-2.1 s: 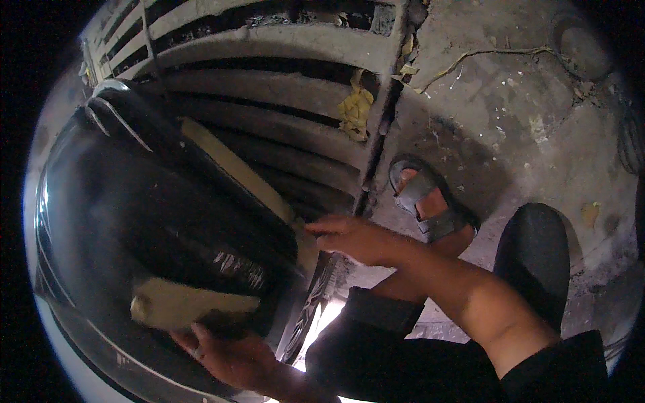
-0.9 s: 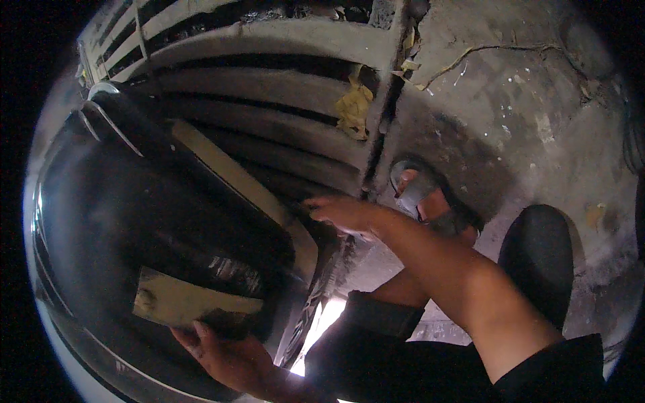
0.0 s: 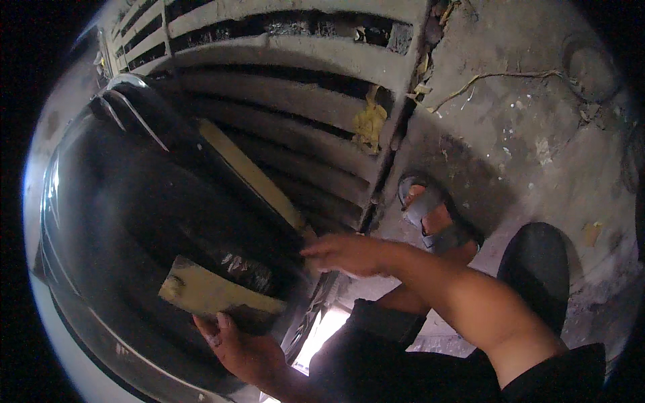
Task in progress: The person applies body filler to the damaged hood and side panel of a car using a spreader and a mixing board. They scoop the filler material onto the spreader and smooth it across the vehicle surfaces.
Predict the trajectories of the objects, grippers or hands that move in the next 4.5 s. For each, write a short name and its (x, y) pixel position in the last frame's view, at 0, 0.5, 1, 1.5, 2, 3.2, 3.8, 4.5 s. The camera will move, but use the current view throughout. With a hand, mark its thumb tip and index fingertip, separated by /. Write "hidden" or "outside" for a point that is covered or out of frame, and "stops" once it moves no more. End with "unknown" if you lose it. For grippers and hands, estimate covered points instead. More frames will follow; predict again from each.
filler-covered metal mixing board: (219, 296) (284, 301) (226, 323) (223, 319) (224, 329) (246, 331) (257, 354) outside
dark spreader with filler-coated edge: (307, 240) (248, 233) (221, 280) (215, 273) (215, 287) (233, 289) (220, 306) outside
left hand: (218, 315)/(202, 302) (271, 318)/(265, 286) (243, 323)/(223, 307) (226, 322)/(220, 298) (231, 333)/(223, 313) (255, 334)/(231, 319) (253, 378)/(248, 337) outside
right hand: (313, 258)/(302, 241) (281, 229)/(257, 229) (225, 195)/(251, 157) (260, 223)/(282, 188) (240, 201)/(266, 169) (224, 163)/(246, 134) (345, 275)/(348, 259) outside

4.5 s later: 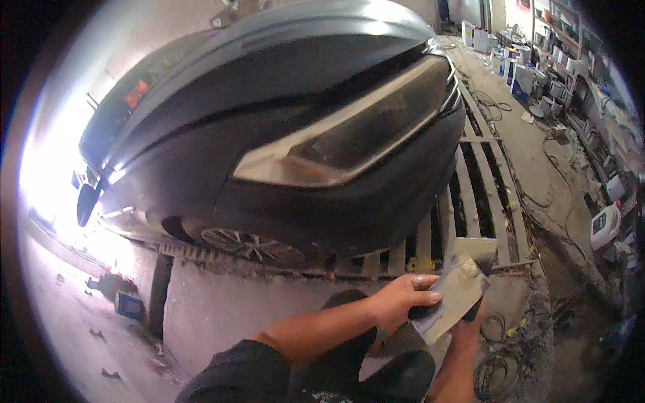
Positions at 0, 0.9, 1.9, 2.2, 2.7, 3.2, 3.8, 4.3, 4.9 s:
filler-covered metal mixing board: (448, 300) (362, 344) (293, 324) (275, 320) (249, 312) (280, 318) (300, 317) (122, 332) (57, 250)
dark spreader with filler-coated edge: (475, 257) (421, 364) (321, 293) (299, 292) (271, 284) (306, 290) (324, 271) (114, 264) (55, 189)
left hand: (438, 296)/(449, 288) (348, 344)/(359, 336) (280, 324)/(292, 314) (264, 320)/(275, 309) (238, 313)/(246, 298) (264, 322)/(279, 312) (283, 316)/(310, 302) (110, 328)/(135, 322) (53, 256)/(66, 238)
right hand: (477, 284)/(464, 273) (414, 371)/(437, 351) (334, 301)/(327, 288) (332, 251)/(342, 246) (300, 253)/(323, 242) (332, 254)/(365, 250) (308, 282)/(330, 259) (235, 337)/(260, 314) (135, 266)/(142, 252)

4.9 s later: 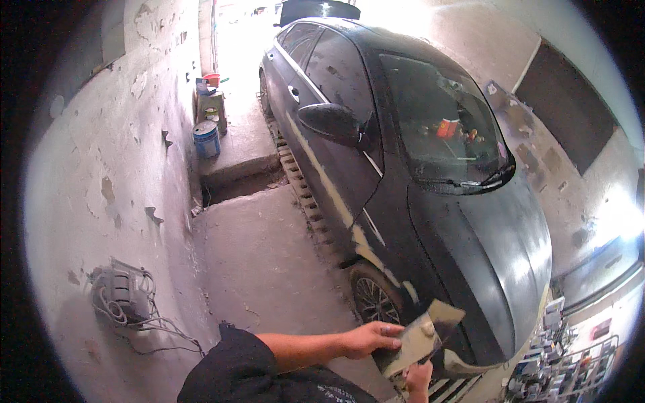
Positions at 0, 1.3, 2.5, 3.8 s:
filler-covered metal mixing board: (407, 346) (343, 236) (344, 293) (404, 376)
dark spreader with filler-coated edge: (442, 320) (361, 308) (373, 294) outside
left hand: (400, 344)/(410, 336) (333, 244)/(338, 226) (337, 289)/(351, 280) (395, 370)/(408, 379)
right hand: (408, 357)/(410, 349) (367, 311)/(384, 297) (378, 307)/(380, 294) outside

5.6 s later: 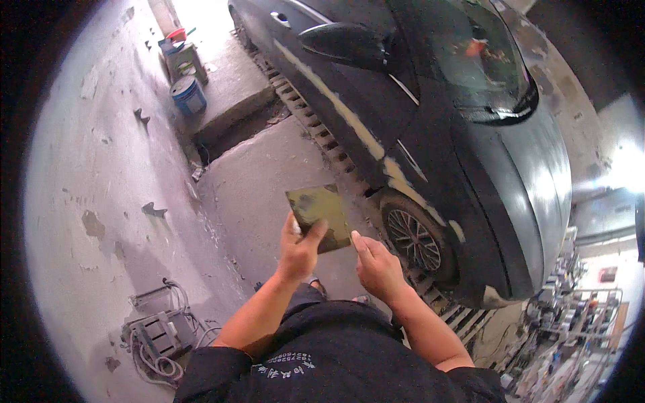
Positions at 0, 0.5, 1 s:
filler-covered metal mixing board: (319, 217) (247, 196) (276, 202)
dark spreader with filler-coated edge: (348, 224) (314, 182) (273, 174)
left hand: (322, 222)/(319, 205) (245, 194)/(251, 183) (274, 201)/(276, 197)
right hand: (363, 259)/(355, 233) (315, 176)/(318, 167) (303, 156)/(310, 158)

